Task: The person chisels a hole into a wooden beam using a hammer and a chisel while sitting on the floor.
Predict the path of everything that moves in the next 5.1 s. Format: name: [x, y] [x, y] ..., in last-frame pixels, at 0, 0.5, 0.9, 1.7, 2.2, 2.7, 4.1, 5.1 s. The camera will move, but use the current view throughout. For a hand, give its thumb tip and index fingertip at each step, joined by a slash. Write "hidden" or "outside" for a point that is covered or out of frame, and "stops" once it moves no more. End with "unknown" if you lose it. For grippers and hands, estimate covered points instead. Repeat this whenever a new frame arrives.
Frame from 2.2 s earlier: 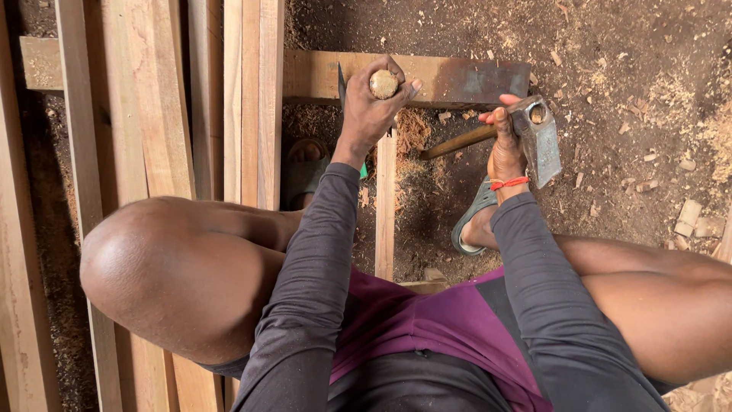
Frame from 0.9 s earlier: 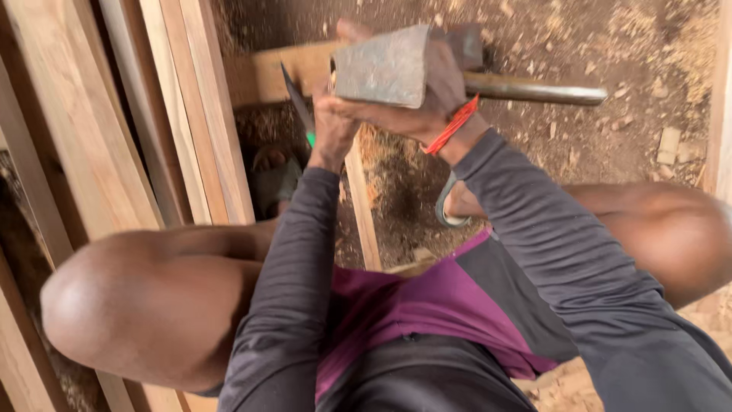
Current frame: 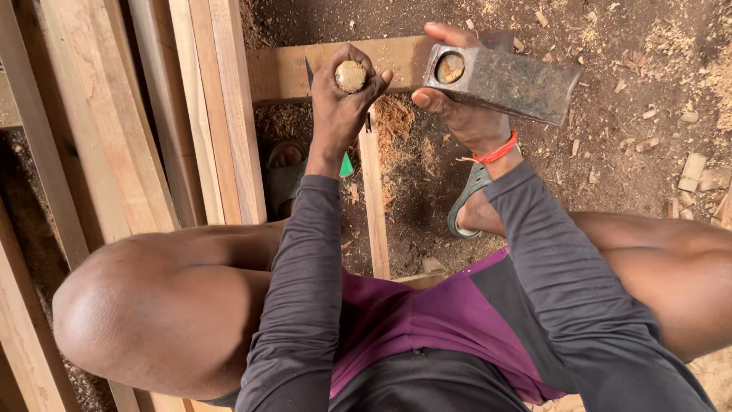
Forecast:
steel adze-head hammer with wooden handle: [492, 84] [461, 74] [435, 55] [446, 72] [474, 54] [468, 57] [449, 64] [454, 54]
chisel with blue blade and dark green handle: [351, 80] [360, 82] hidden hidden [345, 61] [342, 59] [359, 76] [340, 53]
left hand: [390, 73]/[371, 74] [388, 85]/[374, 61] [378, 79]/[353, 57] [373, 76]/[358, 50] [385, 66]/[364, 47] [380, 64]/[359, 34] [389, 78]/[374, 59] [377, 60]/[361, 55]
right hand: [414, 106]/[433, 35] [364, 115]/[387, 22] [351, 111]/[363, 35] [355, 111]/[371, 35] [365, 101]/[384, 55] [361, 112]/[375, 58] [368, 108]/[388, 38] [363, 105]/[388, 71]

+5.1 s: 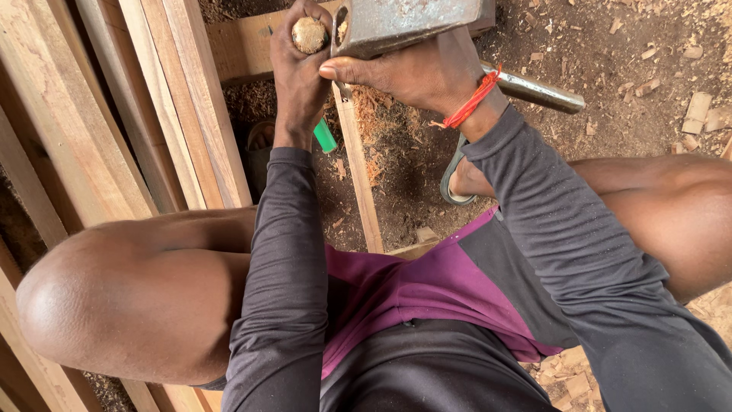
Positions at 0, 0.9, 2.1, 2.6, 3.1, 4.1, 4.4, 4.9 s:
steel adze-head hammer with wooden handle: [417, 25] [399, 31] [501, 56] [512, 46] [521, 45] [511, 36] [512, 31] [508, 28]
chisel with blue blade and dark green handle: [310, 39] hidden [389, 58] [371, 71] stops
chisel with grey blade and bright green handle: [320, 127] [320, 127] [320, 127] [302, 88] [289, 85] outside outside outside
left hand: [349, 42]/[332, 39] [357, 62]/[350, 75] [407, 133]/[409, 137] [305, 110]/[304, 91] [304, 123]/[318, 98] outside outside [361, 7]/[347, 18]
right hand: [330, 86]/[355, 51] [332, 84]/[344, 13] [464, 44]/[474, 17] [475, 34]/[484, 9] [483, 25]/[490, 2] [472, 15]/outside [473, 12]/outside [468, 11]/outside

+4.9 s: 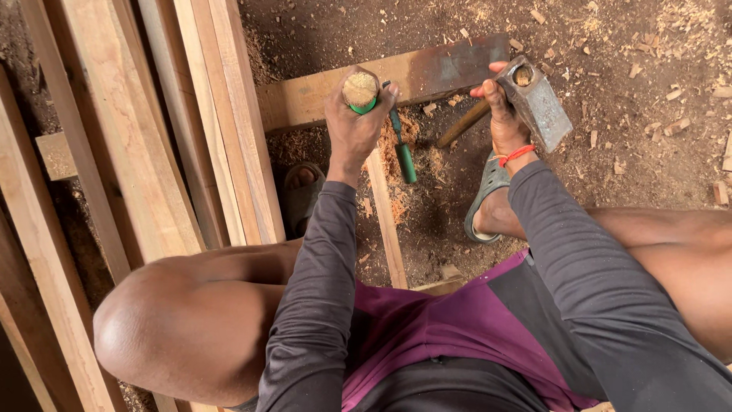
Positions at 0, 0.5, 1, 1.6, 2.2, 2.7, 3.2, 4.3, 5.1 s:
steel adze-head hammer with wooden handle: [526, 97] [526, 98] [506, 101] [463, 97] [425, 135] [422, 108] [438, 103] [502, 110] [515, 110]
chisel with grey blade and bright green handle: [361, 97] [357, 98] [367, 103] [379, 148] hidden hidden [360, 134] [356, 121] [341, 96]
left hand: [392, 87]/[380, 95] [388, 87]/[378, 91] [394, 95]/[387, 100] [398, 144]/[395, 140] [382, 145]/[380, 127] [375, 121]/[377, 114] [380, 127]/[379, 116] [385, 117]/[377, 110] [376, 80]/[368, 92]
right hand: [488, 85]/[494, 69] [486, 86]/[494, 68] [467, 91]/[472, 69] [378, 148]/[396, 98] [363, 160]/[382, 113] [351, 144]/[356, 111] [361, 142]/[367, 125] [469, 104]/[471, 81] [480, 102]/[482, 83]

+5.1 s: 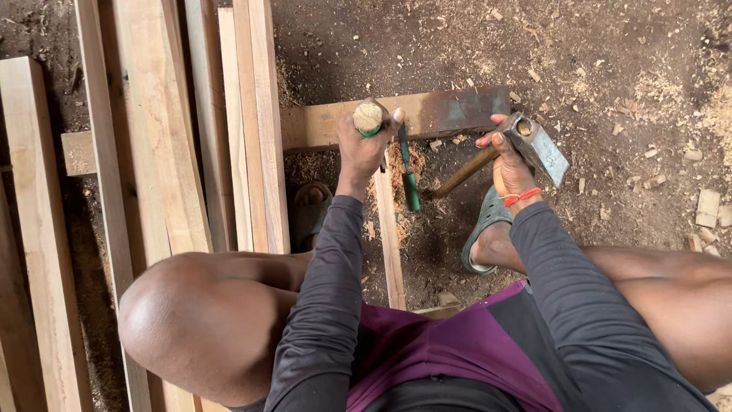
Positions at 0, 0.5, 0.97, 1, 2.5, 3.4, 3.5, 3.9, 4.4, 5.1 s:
steel adze-head hammer with wooden handle: [526, 145] [523, 139] [519, 141] [519, 141] [452, 148] [508, 144] [518, 140] stops
chisel with grey blade and bright green handle: [369, 126] [365, 124] [367, 125] [366, 125] [387, 149] [398, 124] [396, 121] [399, 107] [392, 120] [401, 122]
left hand: [402, 113]/[393, 123] [397, 112]/[387, 125] [398, 115]/[389, 126] [400, 117]/[391, 125] [416, 152]/[400, 128] [427, 125]/[414, 118] [428, 120]/[414, 115] [421, 108]/[402, 92] [427, 118]/[412, 116] [434, 123]/[420, 117]
right hand: [495, 137]/[495, 119] [490, 135]/[492, 115] [486, 138]/[488, 116] [485, 137]/[486, 116] [397, 172]/[408, 120] [462, 142]/[464, 107] [474, 136]/[477, 106] [479, 134]/[481, 107] [478, 134]/[481, 106] [473, 136]/[475, 108]

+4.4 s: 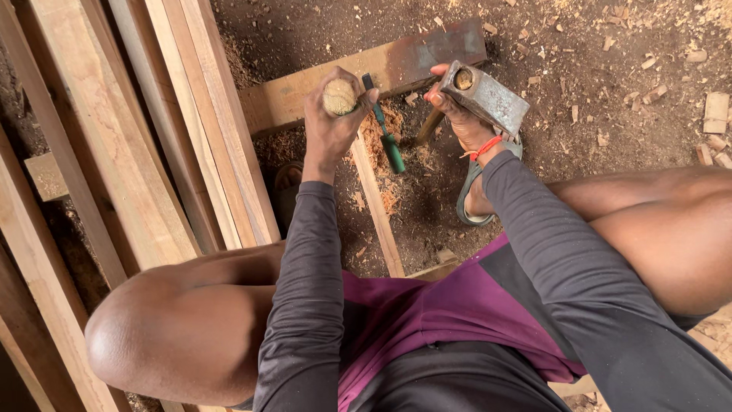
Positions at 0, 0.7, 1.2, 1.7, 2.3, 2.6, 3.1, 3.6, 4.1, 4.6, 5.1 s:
steel adze-head hammer with wooden handle: [480, 97] [476, 97] [471, 103] [471, 105] [470, 77] [436, 97] [425, 70] [391, 99] [395, 115] [405, 144] [470, 104]
chisel with grey blade and bright green handle: [340, 101] [352, 101] [366, 94] [364, 93] [373, 95] hidden hidden hidden hidden hidden [309, 105]
left hand: [375, 93]/[360, 93] [385, 96]/[370, 92] [397, 104]/[371, 69] [394, 102]/[367, 66] [390, 109]/[371, 69] [364, 111]/[358, 93] [363, 103]/[347, 87] [359, 115]/[342, 98] [360, 125]/[343, 105] [359, 124]/[357, 114] [344, 88]/[324, 77]
right hand: [433, 101]/[435, 71] [428, 104]/[429, 74] [424, 111]/[426, 77] [423, 113]/[426, 78] [394, 114]/[410, 84] [355, 128]/[362, 64] [352, 119]/[341, 85] [332, 133]/[337, 84] [337, 141]/[345, 105] [356, 171]/[355, 133] [426, 102]/[430, 68]

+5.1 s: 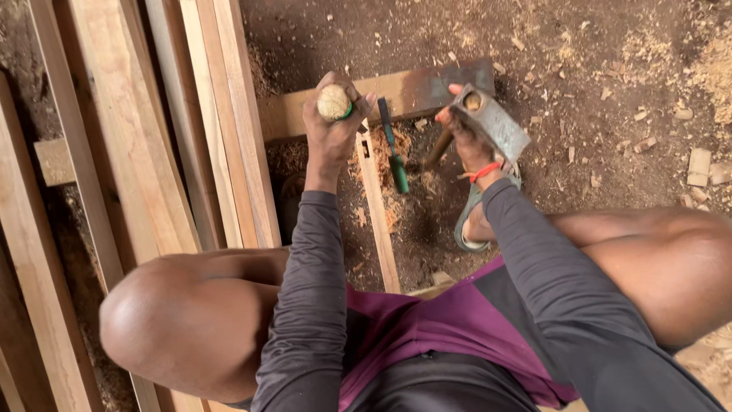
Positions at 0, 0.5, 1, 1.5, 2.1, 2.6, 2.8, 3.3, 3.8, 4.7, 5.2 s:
steel adze-head hammer with wooden handle: [485, 122] [480, 120] [468, 117] [441, 113] [409, 100] [418, 90] [406, 100] [433, 83] [414, 100] [420, 116] [447, 92]
chisel with grey blade and bright green handle: [336, 108] [333, 110] [348, 118] [349, 127] hidden hidden hidden [365, 116] [362, 118] [356, 123] [341, 85]
left hand: [372, 95]/[354, 83] [365, 99]/[348, 103] [384, 109]/[369, 111] [386, 133]/[357, 105] [372, 113]/[366, 104] [372, 117]/[361, 113] [377, 120]/[371, 111] [383, 116]/[373, 107] [377, 111]/[370, 95] [377, 124]/[365, 102] [367, 88]/[360, 84]
right hand: [444, 117]/[449, 86] [439, 116]/[448, 89] [420, 122]/[430, 97] [366, 155]/[386, 75] [347, 136]/[359, 73] [349, 129]/[351, 100] [355, 132]/[368, 83] [358, 120]/[378, 102] [360, 127]/[379, 71] [359, 142]/[369, 94] [375, 128]/[371, 108]

